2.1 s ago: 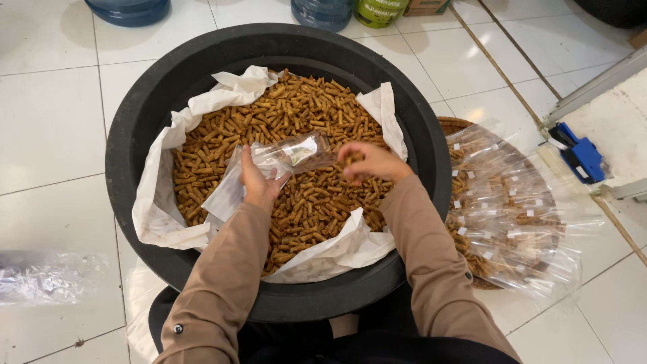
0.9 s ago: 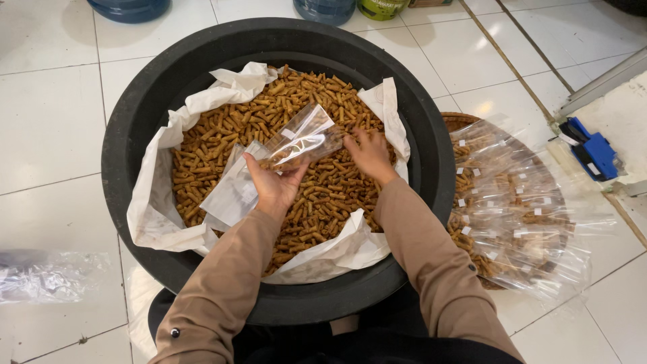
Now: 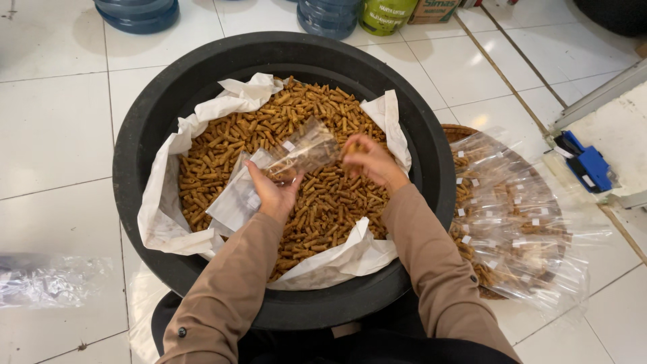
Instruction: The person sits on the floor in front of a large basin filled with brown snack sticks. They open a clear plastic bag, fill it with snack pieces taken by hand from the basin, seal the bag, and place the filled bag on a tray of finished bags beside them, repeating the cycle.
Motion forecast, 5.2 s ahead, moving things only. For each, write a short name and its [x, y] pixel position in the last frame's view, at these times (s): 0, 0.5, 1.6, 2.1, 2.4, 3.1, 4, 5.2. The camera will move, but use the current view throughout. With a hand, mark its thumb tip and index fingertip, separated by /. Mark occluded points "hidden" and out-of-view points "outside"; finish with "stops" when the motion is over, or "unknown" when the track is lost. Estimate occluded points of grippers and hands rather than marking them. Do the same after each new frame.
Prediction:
clear plastic bag: [301, 154] [315, 167] [292, 152] [285, 144] [300, 143] [290, 142] [284, 141] [506, 214]
handful of brown snack sticks: [354, 152] [363, 135] hidden hidden hidden hidden hidden hidden
handful of brown snack sticks: hidden hidden hidden [320, 222] [360, 135] [313, 137] hidden hidden
left hand: [245, 163]/[269, 158] [262, 171]/[286, 169] [241, 161]/[282, 145] [231, 164]/[261, 150] [246, 160]/[275, 149] [233, 146]/[269, 133] [272, 130]/[283, 129] [357, 288]/[361, 285]
right hand: [343, 160]/[345, 148] [364, 133]/[369, 120] [352, 136]/[349, 131] [329, 233]/[323, 229] [351, 139]/[352, 131] [321, 156]/[302, 122] [307, 169]/[291, 136] [510, 232]/[517, 199]

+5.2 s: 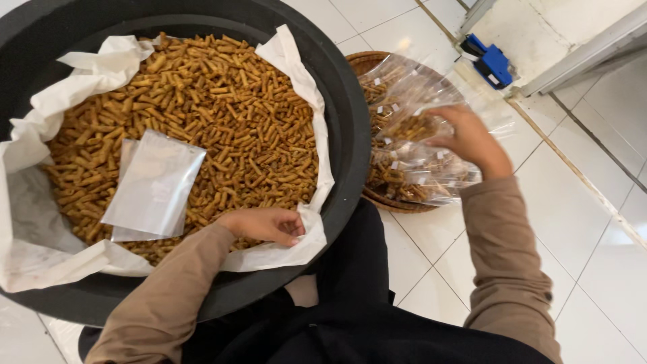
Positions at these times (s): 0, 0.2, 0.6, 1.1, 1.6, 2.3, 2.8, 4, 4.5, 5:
clear plastic bag: [420, 129] [396, 145] [399, 151] hidden hidden hidden hidden hidden hidden hidden
clear plastic bag: hidden hidden hidden hidden hidden hidden [136, 170] [189, 130] [253, 175] [248, 147]
stack of empty clear plastic bags: [154, 186] [154, 186] [154, 186] [166, 180] [178, 178] [124, 179] [135, 180] [121, 177] stops
left hand: [297, 243]/[302, 239] [299, 232]/[301, 238] [300, 240]/[302, 236] [181, 169]/[122, 141] [167, 178]/[119, 160] [80, 163]/[56, 130] [186, 182]/[129, 163] [176, 131]/[188, 132] [276, 165]/[293, 166] [219, 148]/[216, 129]
right hand: [426, 145]/[426, 111] [395, 151]/[385, 122] [411, 139]/[392, 133] [307, 88]/[301, 69] [240, 146]/[235, 132] [237, 151]/[232, 136] [236, 159]/[230, 144] [247, 108]/[259, 83] [261, 87]/[255, 66] [268, 74]/[275, 64]

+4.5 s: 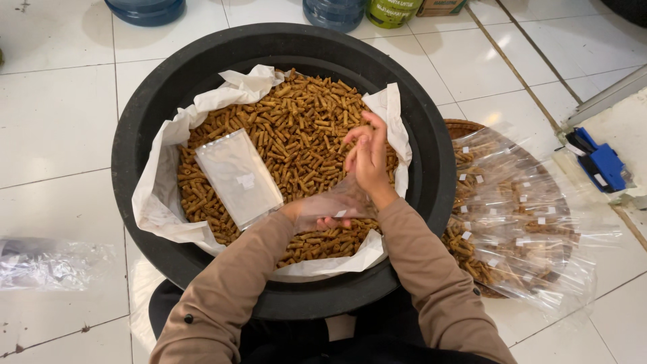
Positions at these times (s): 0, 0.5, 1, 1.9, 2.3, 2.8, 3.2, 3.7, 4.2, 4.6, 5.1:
clear plastic bag: [332, 204] [334, 179] [287, 142] [321, 130] [316, 155] [264, 144] [284, 139] [285, 138] [298, 138] [291, 135] [275, 128]
handful of brown snack sticks: hidden hidden hidden hidden hidden hidden hidden [344, 229] [343, 94] [324, 108] hidden
left hand: [353, 201]/[367, 207] [311, 173]/[314, 157] [270, 135]/[266, 144] [325, 166]/[321, 128] [316, 141]/[283, 121] [246, 120]/[230, 121] [243, 124]/[263, 128] [243, 127]/[264, 131] [257, 133]/[286, 133] [254, 136]/[282, 130] [231, 135]/[263, 121]
right hand: [365, 134]/[365, 116] [372, 124]/[379, 117] [330, 155]/[333, 145] [325, 147]/[326, 120] [307, 157]/[313, 119] [339, 196]/[347, 192] [331, 239]/[340, 212] [349, 251]/[329, 232] [330, 95]/[341, 80] [309, 108]/[318, 94] [319, 132]/[324, 127]

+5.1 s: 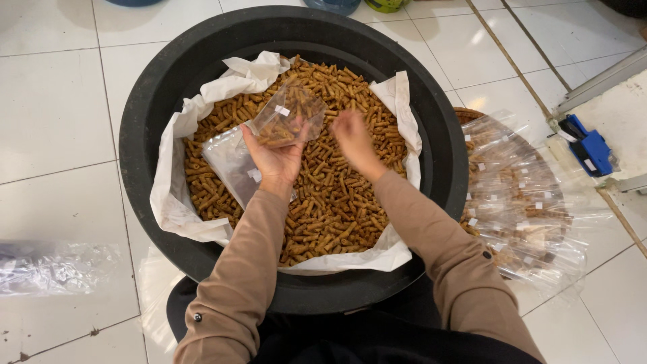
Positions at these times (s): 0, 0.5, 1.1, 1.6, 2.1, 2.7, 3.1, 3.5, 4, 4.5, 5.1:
clear plastic bag: [286, 118] [292, 120] [295, 118] [300, 123] [290, 124] [298, 139] [309, 139] [302, 128] [302, 133] [352, 148] [494, 215]
handful of brown snack sticks: hidden [333, 232] [369, 125] [333, 102] hidden hidden hidden hidden hidden hidden hidden
handful of brown snack sticks: hidden hidden hidden hidden hidden [341, 220] [353, 130] [328, 113] hidden hidden hidden
left hand: [241, 126]/[272, 111] [245, 128]/[276, 114] [248, 130]/[276, 126] [250, 135]/[277, 124] [237, 133]/[274, 114] [264, 123]/[280, 118] [272, 130]/[276, 126] [268, 132]/[276, 128] [281, 120]/[289, 118] [343, 151]/[356, 148] [316, 224]/[301, 174]
right hand: [331, 122]/[335, 116] [339, 251]/[316, 229] [355, 131]/[354, 124] [332, 69]/[343, 59] [332, 135]/[334, 132] [348, 228]/[334, 222] [355, 135]/[352, 126] [324, 120]/[323, 106] [342, 159]/[333, 152] [370, 175]/[360, 142] [488, 232]/[486, 202]

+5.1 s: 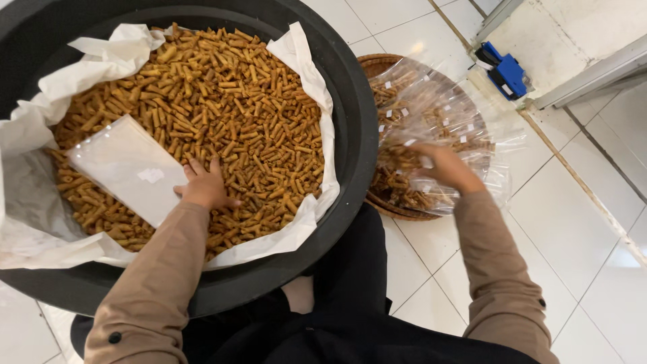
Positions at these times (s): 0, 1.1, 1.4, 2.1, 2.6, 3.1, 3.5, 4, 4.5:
clear plastic bag: [129, 170] [103, 152] [100, 150] [211, 134] [203, 114] [190, 98] [157, 113] [157, 112] [221, 142]
stack of empty clear plastic bags: [131, 173] [130, 166] [116, 168] stops
left hand: [241, 206]/[213, 157] [169, 170]/[172, 142] [157, 133]/[162, 139] [199, 100]/[189, 105] [215, 109]/[180, 113] [225, 134]/[183, 103] [227, 155]/[205, 118] [104, 99]/[105, 86] [207, 102]/[185, 91]
right hand: [412, 175]/[405, 145] [281, 124]/[271, 100] [213, 124]/[203, 109] [239, 86]/[237, 75] [234, 105]/[214, 99] [229, 116]/[216, 105] [216, 145]/[196, 118] [201, 159]/[170, 129] [202, 111]/[192, 100]

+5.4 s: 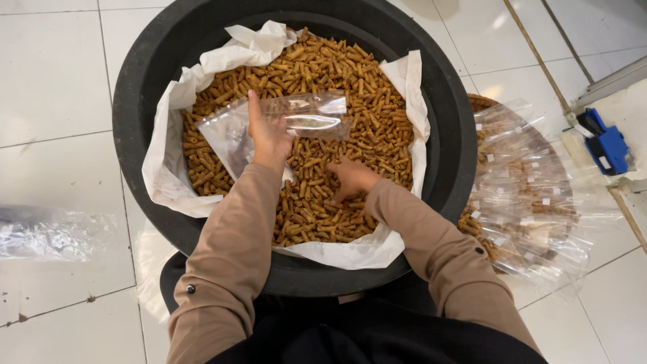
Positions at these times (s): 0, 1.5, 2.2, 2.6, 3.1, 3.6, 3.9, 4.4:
clear plastic bag: [303, 116] [332, 135] [325, 120] [308, 102] [306, 97] [317, 118] [328, 129] [324, 131]
handful of brown snack sticks: [340, 182] [383, 106] hidden hidden hidden hidden hidden hidden
handful of brown snack sticks: hidden hidden hidden hidden [319, 190] [380, 111] [383, 99] [361, 120]
left hand: [250, 91]/[265, 95] [276, 129]/[311, 127] [263, 131]/[297, 125] [244, 118]/[280, 107] [239, 115]/[273, 101] [257, 120]/[276, 121] [269, 130]/[288, 130] [266, 132]/[297, 130]
right hand: [331, 206]/[326, 169] [379, 99]/[387, 97] [424, 101]/[371, 104] [309, 213]/[309, 165] [323, 210]/[305, 179] [383, 99]/[380, 85] [396, 91]/[388, 83] [397, 86]/[373, 87]

